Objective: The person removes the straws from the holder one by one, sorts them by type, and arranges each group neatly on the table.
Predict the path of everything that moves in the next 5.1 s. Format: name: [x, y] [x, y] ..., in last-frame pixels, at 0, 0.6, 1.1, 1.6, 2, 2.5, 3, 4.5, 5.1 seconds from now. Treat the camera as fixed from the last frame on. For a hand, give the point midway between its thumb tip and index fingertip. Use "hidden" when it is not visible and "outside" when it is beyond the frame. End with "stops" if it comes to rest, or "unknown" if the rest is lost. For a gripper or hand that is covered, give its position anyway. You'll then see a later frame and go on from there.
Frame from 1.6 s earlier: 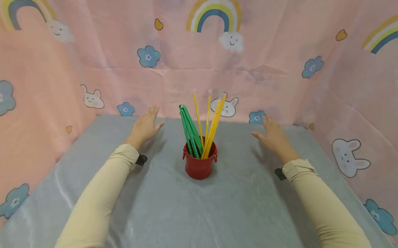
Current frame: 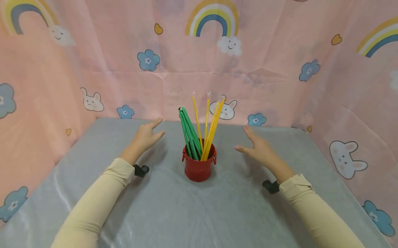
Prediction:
left hand: [170, 125] [173, 128] [178, 131] [181, 133] [184, 135] [188, 136] [192, 137] stops
right hand: [244, 136] [239, 140] [229, 143] [224, 145] [221, 147] [218, 146] stops

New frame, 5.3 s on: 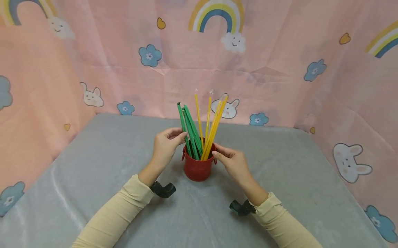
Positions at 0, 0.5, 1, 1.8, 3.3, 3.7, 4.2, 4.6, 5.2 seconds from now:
green wrapped straw: [185, 130] [184, 128] [180, 125] [169, 118] [165, 138] [164, 144] [165, 150] [165, 153] [166, 158]
left hand: [193, 132] [192, 127] [186, 122] [174, 112] [171, 124] [173, 131] [173, 137] [173, 141] [175, 147]

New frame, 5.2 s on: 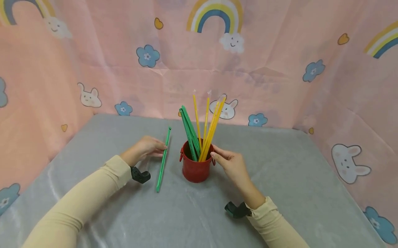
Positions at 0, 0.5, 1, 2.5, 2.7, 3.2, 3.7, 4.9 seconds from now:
left hand: [173, 147] [175, 148] [176, 150] [175, 151] [174, 152] [173, 145] [177, 134] [191, 131]

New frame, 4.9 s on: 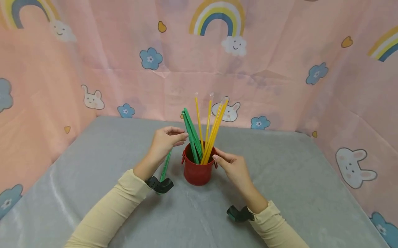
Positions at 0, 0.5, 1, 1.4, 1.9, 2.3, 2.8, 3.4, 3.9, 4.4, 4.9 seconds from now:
green wrapped straw: [190, 136] [190, 136] [191, 137] [190, 136] [186, 134] [182, 132] [180, 129] [177, 125] [174, 119] [171, 116] [167, 112]
left hand: [193, 133] [195, 132] [196, 132] [193, 131] [189, 126] [185, 124] [181, 119] [176, 113] [172, 105] [169, 102] [165, 98]

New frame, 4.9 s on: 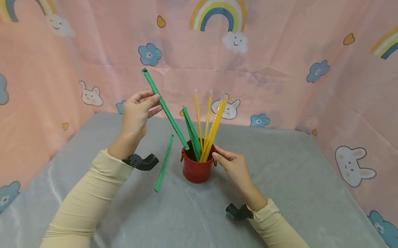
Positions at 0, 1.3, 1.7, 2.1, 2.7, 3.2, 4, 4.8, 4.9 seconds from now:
green wrapped straw: [166, 110] [160, 124] [160, 134] [158, 147] [157, 157] [157, 158] [158, 160] stops
left hand: [165, 95] [165, 105] [168, 117] [169, 128] [169, 137] [169, 140] [169, 143] stops

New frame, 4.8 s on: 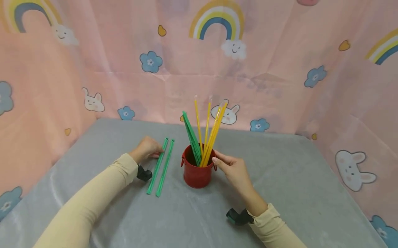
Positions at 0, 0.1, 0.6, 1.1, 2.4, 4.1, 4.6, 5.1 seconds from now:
left hand: [168, 151] [168, 150] [168, 151] [168, 148] [188, 133] [194, 131] [195, 132] [191, 130]

